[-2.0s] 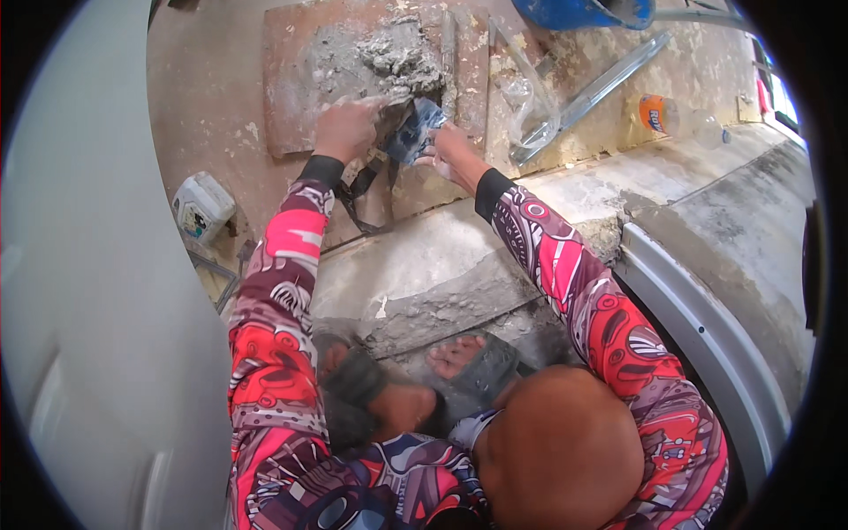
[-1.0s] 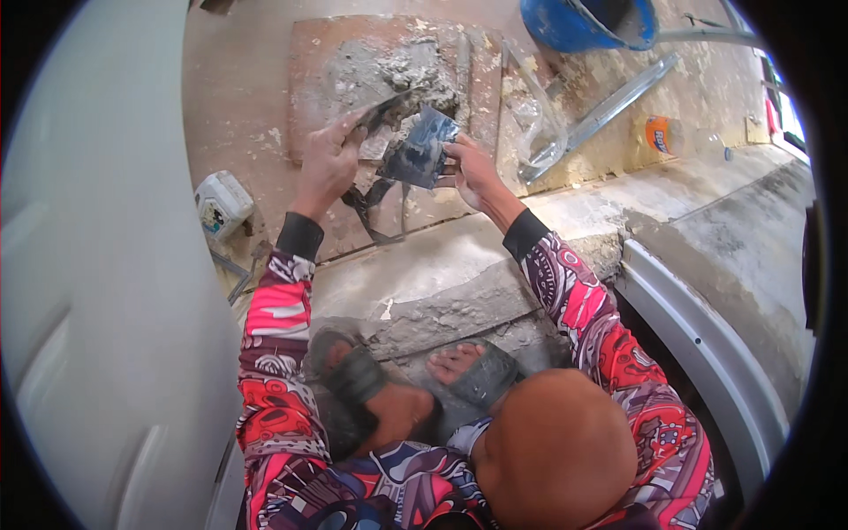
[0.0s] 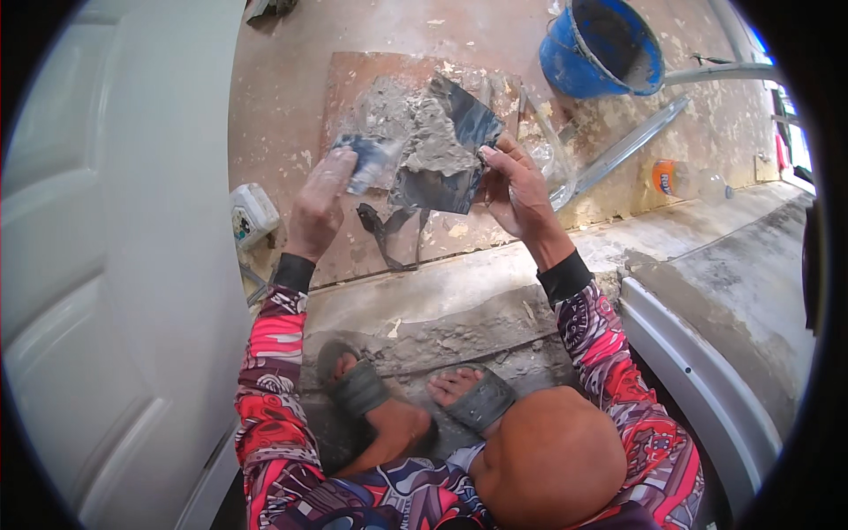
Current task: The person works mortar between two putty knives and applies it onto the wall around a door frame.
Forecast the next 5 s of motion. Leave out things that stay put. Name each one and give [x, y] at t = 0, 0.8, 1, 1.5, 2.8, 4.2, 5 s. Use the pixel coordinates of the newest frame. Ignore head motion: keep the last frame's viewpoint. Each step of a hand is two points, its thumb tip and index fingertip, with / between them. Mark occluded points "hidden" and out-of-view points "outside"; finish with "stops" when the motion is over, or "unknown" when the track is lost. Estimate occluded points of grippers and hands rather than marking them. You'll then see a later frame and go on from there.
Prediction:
flat steel putty knife: [371, 162] [384, 169] [364, 147] [389, 166] [367, 167] [372, 167] [391, 179]
flat steel putty knife: [448, 146] [434, 162] [459, 163] [444, 147] [457, 115] [431, 159] [458, 154]
left hand: [340, 186]/[360, 158] [378, 145]/[398, 144] [337, 143]/[348, 142] [382, 197]/[378, 189] [359, 198]/[358, 195] [353, 187]/[355, 160] [362, 200]/[366, 165]
right hand: [488, 149]/[478, 140] [469, 165]/[454, 149] [495, 166]/[481, 153] [478, 149]/[471, 147] [500, 121]/[492, 112] [477, 166]/[465, 154] [507, 156]/[494, 149]

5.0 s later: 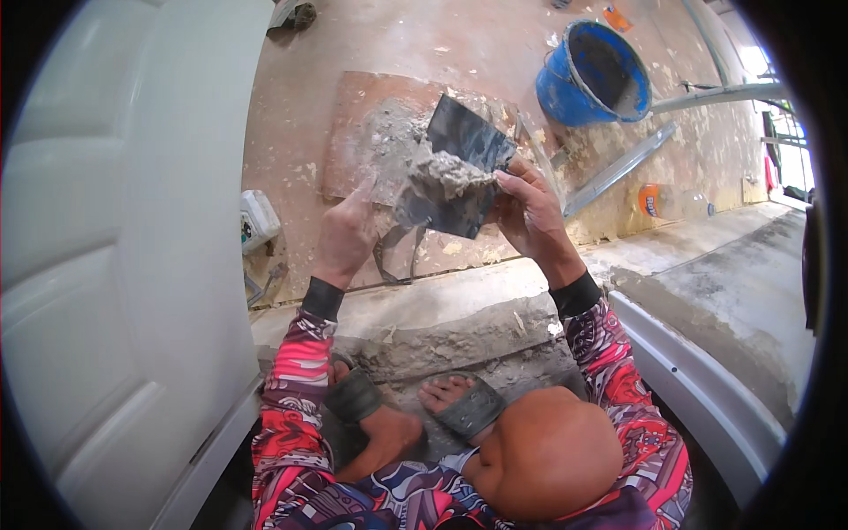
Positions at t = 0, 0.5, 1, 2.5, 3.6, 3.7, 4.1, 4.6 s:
flat steel putty knife: [395, 189] [363, 154] [322, 243] [310, 409] outside outside outside outside
flat steel putty knife: [460, 167] [446, 190] [439, 170] [307, 368] [259, 428] [252, 455] [233, 499] [237, 484]
left hand: [366, 207]/[373, 175] [349, 177]/[356, 159] [300, 264]/[304, 237] [306, 423]/[295, 410] outside outside outside outside
right hand: [503, 171]/[491, 164] [481, 186]/[469, 182] [475, 161]/[463, 156] [316, 358]/[315, 358] [263, 437]/[249, 421] [254, 464]/[243, 452] [230, 508]/[226, 499] [238, 490]/[232, 485]

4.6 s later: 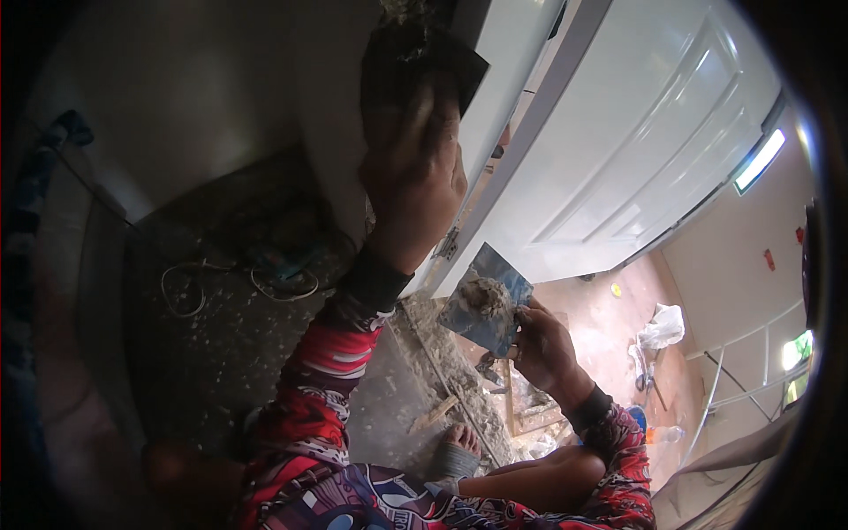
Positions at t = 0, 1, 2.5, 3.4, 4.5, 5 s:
flat steel putty knife: [424, 77] [393, 77] [451, 312] [395, 277] [416, 129] [410, 101]
flat steel putty knife: [486, 299] [474, 299] [469, 297] [463, 306] [473, 310] [472, 307]
left hand: [439, 131]/[447, 81] [378, 113]/[375, 100] [414, 323]/[429, 310] [366, 286]/[370, 271] [429, 179]/[436, 141] [416, 166]/[411, 137]
right hand: [523, 310]/[511, 301] [514, 310]/[503, 300] [497, 298]/[481, 292] [496, 312]/[483, 303] [509, 316]/[501, 309] [509, 315]/[498, 304]

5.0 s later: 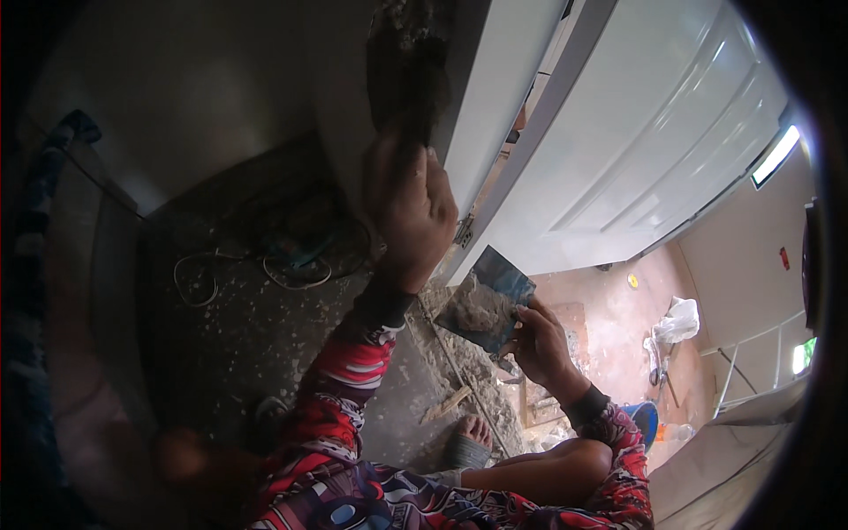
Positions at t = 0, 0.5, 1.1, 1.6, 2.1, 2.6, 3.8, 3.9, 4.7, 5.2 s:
flat steel putty knife: [417, 95] [420, 139] [430, 140] [420, 248] [443, 320] [450, 329] [402, 323] [404, 331] [417, 324] [423, 340]
left hand: [426, 160]/[420, 132] [431, 205]/[437, 175] [448, 189]/[449, 170] [378, 272]/[380, 258] [396, 322]/[425, 309] [406, 335]/[432, 322] [385, 307]/[394, 302] [391, 321]/[401, 309] [402, 322]/[408, 316] [409, 332]/[418, 329]
right hand: [521, 308]/[511, 297] [520, 310]/[510, 299] [521, 308]/[512, 298] [524, 309]/[513, 294] [512, 303]/[501, 295] [500, 309]/[490, 300] [514, 300]/[503, 293] [507, 299]/[496, 292] [495, 307]/[485, 297] [496, 301]/[486, 299]

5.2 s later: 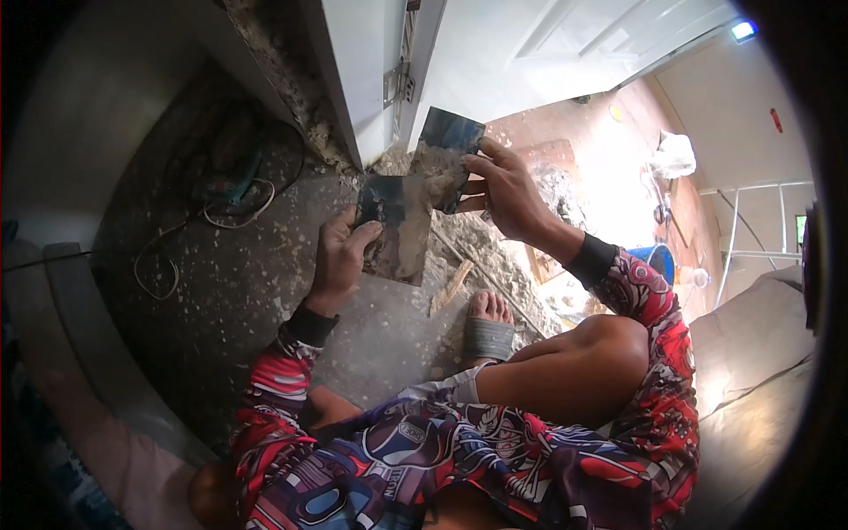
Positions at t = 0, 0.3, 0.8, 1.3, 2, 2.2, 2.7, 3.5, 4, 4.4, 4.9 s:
flat steel putty knife: [394, 228] [416, 232] [365, 202] [401, 217] [219, 60] outside hidden outside outside outside outside
left hand: [374, 225]/[384, 217] [400, 230]/[411, 222] [347, 203]/[352, 206] [386, 213]/[388, 212] [227, 115]/[208, 92] outside outside [117, 28]/[133, 16] outside outside/[125, 22] outside
right hand: [469, 156]/[456, 156] [468, 161]/[452, 159] [485, 159]/[463, 150] [476, 159]/[460, 156] [478, 162]/[453, 149] [480, 160]/[454, 146] [486, 161]/[462, 148] stops

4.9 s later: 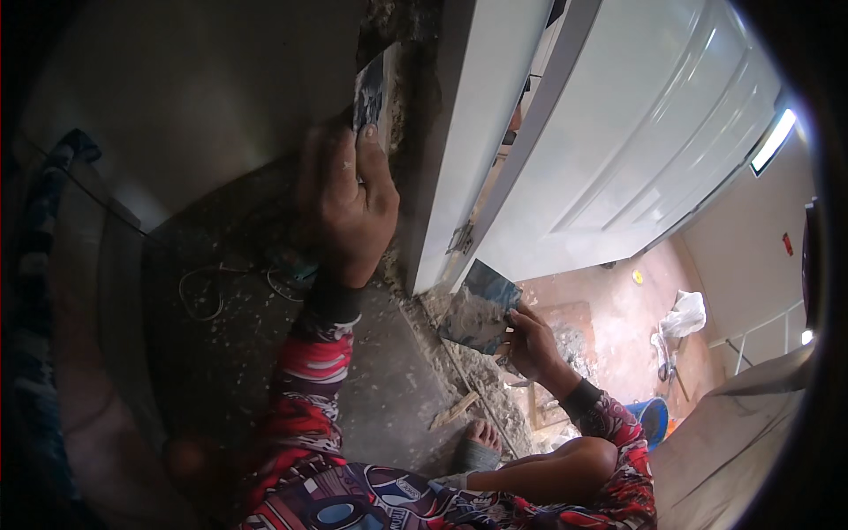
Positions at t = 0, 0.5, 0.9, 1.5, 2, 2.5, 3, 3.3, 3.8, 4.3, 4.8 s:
flat steel putty knife: [375, 99] [411, 89] [414, 150] [467, 77] [470, 141] [451, 205] [386, 286] [407, 319] [444, 318] [463, 297] [461, 360]
flat steel putty knife: [480, 306] [484, 308] [483, 309] [484, 308] [488, 308] [488, 307] [479, 321] [460, 317] [473, 348] [518, 339] [532, 327]
left hand: [374, 134]/[360, 119] [440, 153]/[442, 131] [391, 197]/[386, 182] [383, 98]/[420, 61] [397, 163]/[440, 121] [403, 216]/[433, 194] [377, 308]/[386, 285] [391, 292]/[409, 294] [433, 309]/[445, 312] [446, 310]/[449, 311] [471, 362]/[475, 355]
right hand: [515, 311]/[499, 299] [520, 314]/[506, 302] [519, 314]/[505, 303] [519, 312]/[506, 302] [522, 314]/[509, 303] [521, 312]/[509, 302] [510, 326]/[499, 314] [487, 321]/[476, 307] [502, 355]/[494, 340] [544, 348]/[536, 337] [558, 335]/[551, 324]

